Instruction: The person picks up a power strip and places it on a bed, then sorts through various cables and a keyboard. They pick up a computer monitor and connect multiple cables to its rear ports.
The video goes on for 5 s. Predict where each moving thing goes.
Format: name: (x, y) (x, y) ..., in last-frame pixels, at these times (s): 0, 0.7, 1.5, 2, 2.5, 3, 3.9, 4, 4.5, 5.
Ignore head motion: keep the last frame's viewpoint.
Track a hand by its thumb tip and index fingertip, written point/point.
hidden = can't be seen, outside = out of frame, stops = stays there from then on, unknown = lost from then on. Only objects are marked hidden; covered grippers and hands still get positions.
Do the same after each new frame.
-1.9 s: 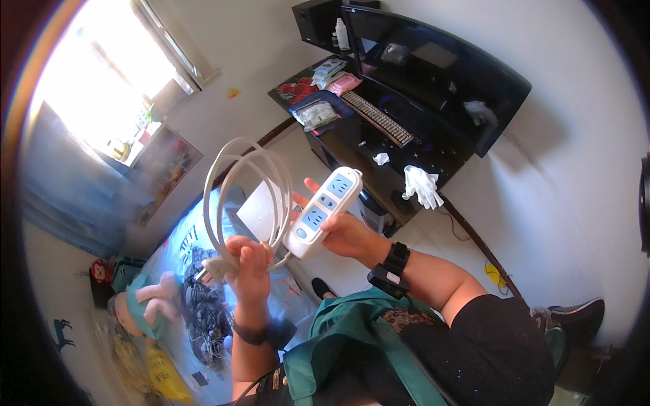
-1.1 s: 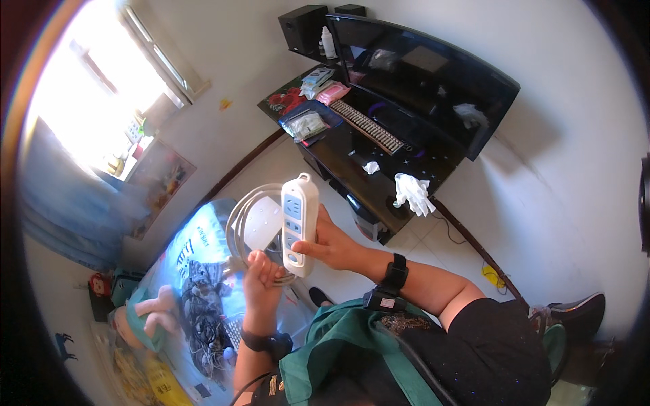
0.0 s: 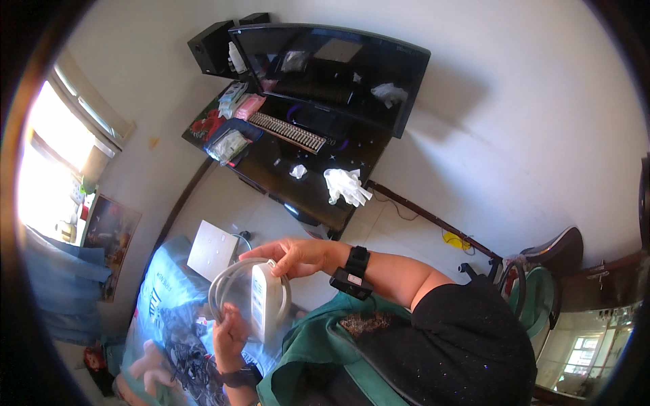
white power strip with coiled cord: (264, 301) (271, 313) (283, 324) (260, 331) (219, 333) (186, 333) (171, 314) stops
black VGA cable with blue plugs: hidden hidden (190, 368) (190, 368) (190, 368) (190, 368) (190, 368) (190, 368) (190, 368) (184, 380)
left hand: (229, 314)/(233, 312) (242, 322)/(245, 321) (273, 326)/(284, 320) (260, 331)/(269, 326) (224, 340)/(232, 336) (194, 337)/(200, 329) (181, 316)/(182, 312) (176, 317)/(177, 312) (178, 378)/(172, 382) (180, 399)/(179, 397)
right hand: (273, 273)/(244, 259) (281, 277)/(261, 271) (295, 270)/(286, 264) (267, 284)/(256, 279) (213, 296)/(212, 287) (186, 307)/(182, 301) (209, 270)/(216, 271) (213, 268)/(221, 269) (208, 279)/(214, 279) (195, 289)/(199, 290)

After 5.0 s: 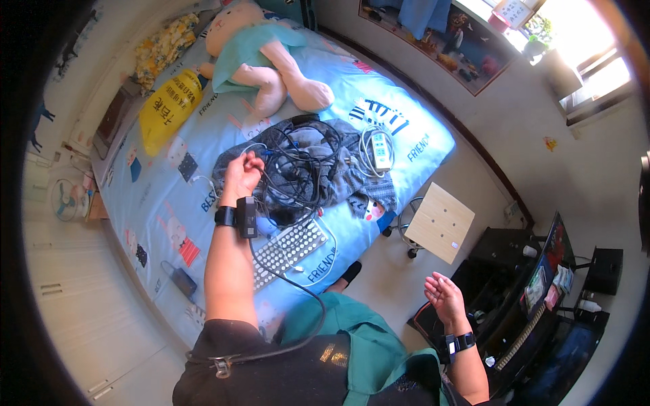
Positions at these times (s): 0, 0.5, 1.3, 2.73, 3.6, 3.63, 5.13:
black VGA cable with blue plugs: (279, 164) (219, 134) (152, 145) (497, 186) (360, 293) (359, 293) (352, 320)
left hand: (244, 153)/(247, 154) (158, 96)/(174, 84) unknown
right hand: (442, 279)/(435, 274) (453, 302)/(446, 296) (465, 327)/(459, 320) (596, 157)/(575, 107) (467, 241)/(462, 223) (466, 242)/(462, 224) (450, 259)/(445, 249)

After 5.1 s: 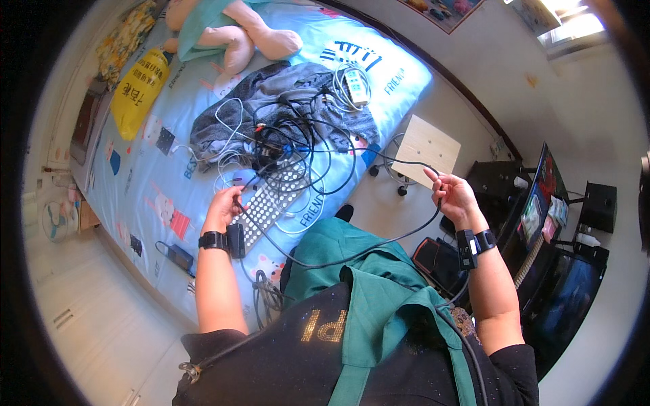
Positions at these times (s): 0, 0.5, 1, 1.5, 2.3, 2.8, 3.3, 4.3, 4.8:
black VGA cable with blue plugs: (350, 258) (350, 263) (347, 264) (340, 265) (368, 249) (386, 234) (384, 235) (350, 236) (351, 237)
left hand: (240, 187)/(243, 189) (259, 188)/(261, 189) (248, 169)/(252, 165) (240, 158)/(244, 148) (280, 179)/(286, 174) (327, 169)/(331, 173) (315, 166)/(317, 166) (281, 191)/(276, 180) (276, 183)/(271, 176)
right hand: (441, 180)/(435, 171) (445, 185)/(435, 185) (441, 191)/(433, 190) (438, 192)/(430, 191) (469, 205)/(454, 198) (439, 246)/(424, 244) (442, 255)/(429, 254) (423, 240)/(409, 240) (421, 235)/(408, 236)

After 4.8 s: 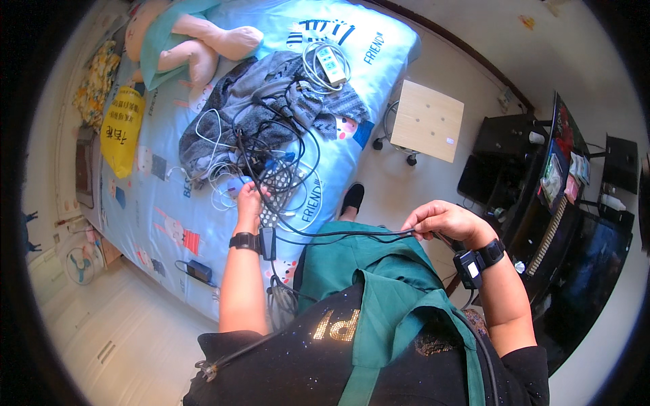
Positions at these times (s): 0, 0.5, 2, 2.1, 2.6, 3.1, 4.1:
black VGA cable with blue plugs: (345, 235) (321, 240) (311, 221) (310, 221) (322, 217) (319, 210) (316, 221)
left hand: (265, 188)/(260, 182) (282, 190)/(274, 186) (255, 199)/(260, 196) (255, 200)/(261, 196) (257, 189)/(257, 194) (262, 192)/(256, 190) (263, 186)/(264, 182)
right hand: (417, 229)/(403, 232) (336, 216)/(332, 203) (351, 188)/(342, 188) (352, 184)/(343, 183) (356, 161)/(347, 163) (347, 169)/(345, 165) (346, 193)/(339, 189)

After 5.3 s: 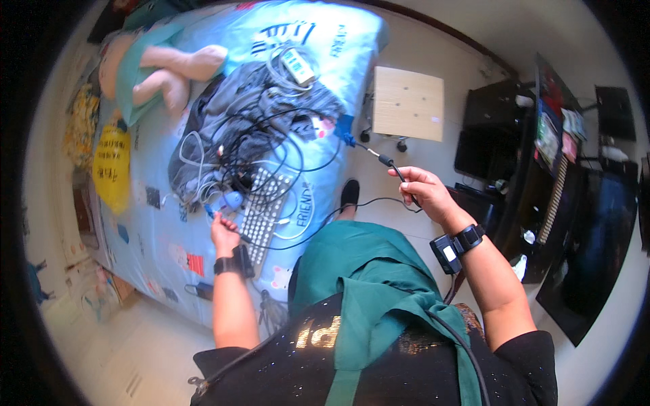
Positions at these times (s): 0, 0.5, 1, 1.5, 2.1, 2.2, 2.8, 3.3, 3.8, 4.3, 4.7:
black VGA cable with blue plugs: (350, 206) (483, 257) (465, 355) (486, 338) (518, 278) (514, 262) (410, 318) (409, 325) (370, 323) (302, 354) (316, 362)
brown keyboard with round keys: (552, 206) (552, 206) (552, 206) (552, 206) (552, 206) (552, 206) (551, 192) (559, 201) (457, 219) (240, 257) (218, 271)
left hand: (213, 213)/(219, 217) (406, 202)/(420, 192) (494, 344)/(488, 343) (502, 343)/(494, 342) (516, 279)/(511, 283) (509, 266)/(503, 273) (375, 324)/(386, 325) (372, 331)/(383, 333) (316, 321)/(330, 326) (275, 359)/(285, 361) (295, 372)/(303, 373)
right hand: (402, 186)/(392, 176) (502, 298)/(486, 294) (455, 364)/(457, 352) (468, 355)/(466, 347) (513, 295)/(505, 290) (515, 279)/(509, 271) (526, 220)/(544, 212) (537, 232)/(546, 221) (471, 264)/(478, 232) (281, 267)/(271, 243) (250, 290)/(241, 269)

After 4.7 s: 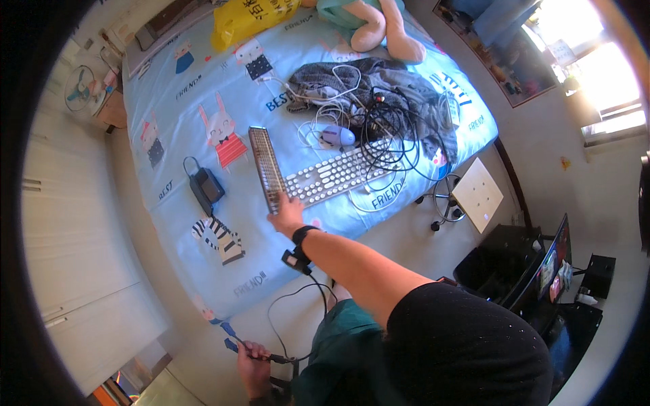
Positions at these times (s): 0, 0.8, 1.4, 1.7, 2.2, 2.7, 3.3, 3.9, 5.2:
black VGA cable with blue plugs: (276, 345) (305, 297) (438, 263) (469, 272) (478, 262) (508, 261) (520, 262) (505, 241) (265, 276)
blue-edged mouse pad with a clear bag of swabs: (548, 271) (548, 271) (548, 271) (548, 271) (537, 268) (536, 271) (529, 286) (522, 259) (266, 226)
left hand: (236, 342)/(249, 349) (267, 256)/(276, 269) (447, 203)/(450, 223) (487, 209)/(488, 227) (487, 216)/(490, 231) (521, 247)/(515, 248) (523, 268)/(522, 265) (507, 261)/(505, 254) (248, 246)/(246, 242)
right hand: (270, 217)/(281, 193) (457, 218)/(456, 213) (534, 281)/(534, 286) (540, 272)/(542, 281) (536, 283)/(539, 292) (531, 286)/(532, 287) (522, 302)/(520, 302) (519, 276)/(521, 273) (293, 227)/(286, 209)

